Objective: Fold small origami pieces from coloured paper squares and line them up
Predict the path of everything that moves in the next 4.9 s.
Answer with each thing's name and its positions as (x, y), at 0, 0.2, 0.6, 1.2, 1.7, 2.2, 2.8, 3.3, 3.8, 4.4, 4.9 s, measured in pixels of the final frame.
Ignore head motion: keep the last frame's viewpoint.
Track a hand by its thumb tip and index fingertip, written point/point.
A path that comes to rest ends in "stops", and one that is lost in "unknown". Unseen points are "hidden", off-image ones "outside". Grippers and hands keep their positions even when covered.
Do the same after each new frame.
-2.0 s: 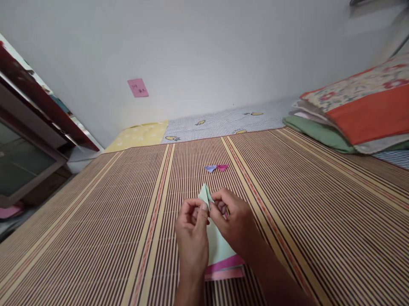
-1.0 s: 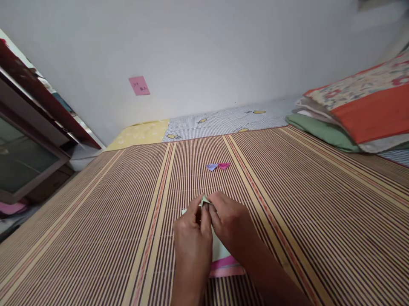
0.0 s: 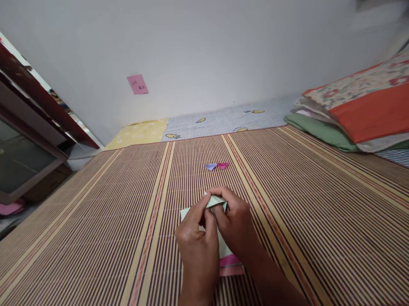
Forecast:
light green folded origami paper: (215, 201) (212, 205) (207, 205) (213, 212) (217, 216) (209, 211) (202, 209) (199, 207) (212, 214) (211, 207) (221, 213)
left hand: (206, 209)/(211, 194) (203, 206)/(206, 196) (196, 208)/(206, 197) (214, 204)/(213, 209) (215, 209)/(218, 225) (208, 206)/(208, 217) (199, 202)/(197, 208) (190, 198)/(190, 213) (203, 200)/(200, 216) (203, 200)/(196, 205) (215, 209)/(216, 207)
right hand: (216, 202)/(207, 198) (218, 203)/(209, 196) (218, 198)/(209, 192) (216, 201)/(210, 195) (217, 200)/(218, 209) (214, 201)/(217, 211) (205, 211)/(211, 220) (207, 207)/(215, 216) (206, 203)/(211, 208) (211, 197)/(213, 205) (215, 196)/(215, 201)

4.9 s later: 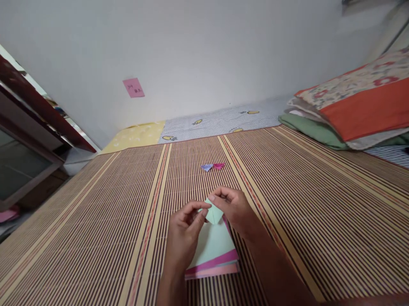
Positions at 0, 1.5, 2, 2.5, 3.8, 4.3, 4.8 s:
light green folded origami paper: (214, 212) (207, 213) (207, 213) (210, 217) (205, 207) (205, 205) (209, 213)
left hand: (208, 209)/(209, 207) (202, 206)/(199, 209) (201, 208)/(202, 207) (208, 208)/(206, 212) (196, 201)/(201, 206) (201, 203)/(202, 210) (205, 206)/(205, 218)
right hand: (208, 196)/(208, 201) (206, 203)/(208, 209) (205, 202)/(209, 207) (205, 203)/(211, 203) (205, 205)/(207, 211) (207, 202)/(212, 208) (207, 198)/(213, 211)

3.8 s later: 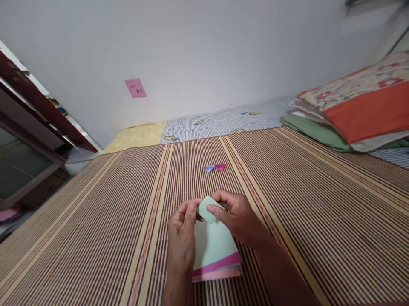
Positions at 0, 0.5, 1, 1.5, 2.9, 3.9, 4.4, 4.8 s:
light green folded origami paper: (208, 209) (208, 207) (213, 215) (203, 218) (200, 214) (201, 203) (204, 204) (206, 208)
left hand: (199, 203)/(203, 208) (204, 205)/(205, 211) (208, 208)/(208, 220) (213, 210)/(210, 222) (195, 201)/(194, 208) (197, 204)/(194, 206) (201, 206)/(203, 203) (207, 208)/(205, 204)
right hand: (208, 207)/(210, 213) (210, 203)/(215, 210) (210, 199)/(216, 213) (218, 199)/(205, 198) (209, 218)/(197, 211) (207, 201)/(206, 198) (207, 201)/(202, 199) (208, 201)/(209, 207)

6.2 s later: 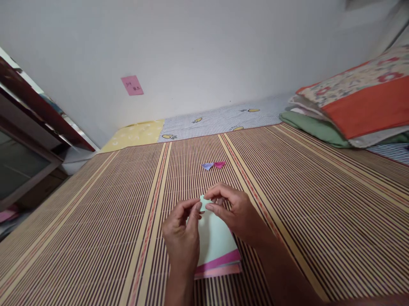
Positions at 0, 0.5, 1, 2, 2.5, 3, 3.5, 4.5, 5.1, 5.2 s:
light green folded origami paper: (204, 204) (205, 203) (205, 201) (206, 205) (207, 207) (209, 210) (201, 206) (202, 204) (193, 201) (192, 202)
left hand: (198, 204)/(199, 202) (203, 206)/(205, 201) (203, 207)/(204, 202) (200, 205)/(201, 207) (207, 210)/(206, 209) (208, 210)/(210, 224) (198, 205)/(198, 216) (194, 202)/(197, 211) (190, 201)/(189, 204) (190, 202)/(187, 204)
right hand: (209, 204)/(207, 201) (208, 203)/(210, 203) (208, 204)/(210, 205) (205, 204)/(202, 200) (210, 200)/(210, 204) (209, 204)/(210, 209) (204, 205)/(209, 214) (204, 209)/(215, 218) (196, 211)/(209, 221) (196, 214)/(208, 222)

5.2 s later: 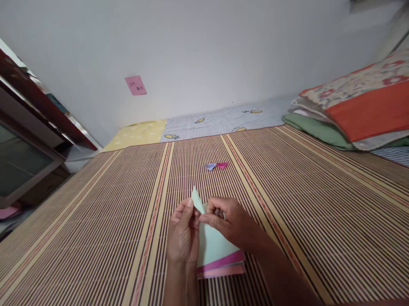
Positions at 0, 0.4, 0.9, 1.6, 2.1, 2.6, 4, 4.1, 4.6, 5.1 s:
light green folded origami paper: (197, 201) (201, 204) (205, 205) (205, 202) (204, 204) (200, 198) (210, 211) (209, 209) (207, 207) (205, 207)
left hand: (195, 201)/(192, 203) (199, 200)/(198, 204) (200, 202)/(199, 206) (205, 203)/(204, 195) (200, 203)/(198, 195) (204, 203)/(201, 207) (205, 206)/(209, 220) (202, 205)/(206, 219) (203, 203)/(201, 208) (201, 214)/(199, 206)
right hand: (201, 213)/(213, 222) (207, 208)/(214, 218) (209, 202)/(212, 212) (212, 202)/(207, 201) (210, 203)/(204, 198) (209, 196)/(208, 204) (209, 201)/(210, 210) (207, 202)/(210, 208) (209, 202)/(214, 204) (210, 216)/(207, 206)

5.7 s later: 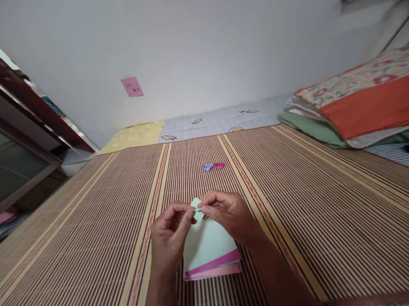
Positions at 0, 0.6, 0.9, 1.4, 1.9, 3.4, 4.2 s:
left hand: (193, 210)/(193, 213) (194, 205)/(191, 206) (196, 205)/(189, 203) (197, 205)/(192, 203) (200, 206)/(196, 211) (196, 206)/(193, 207) (195, 205)/(197, 212)
right hand: (200, 210)/(199, 211) (202, 203)/(203, 207) (201, 203)/(203, 203) (200, 202)/(202, 208) (201, 203)/(203, 214) (199, 206)/(204, 211) (205, 201)/(201, 206)

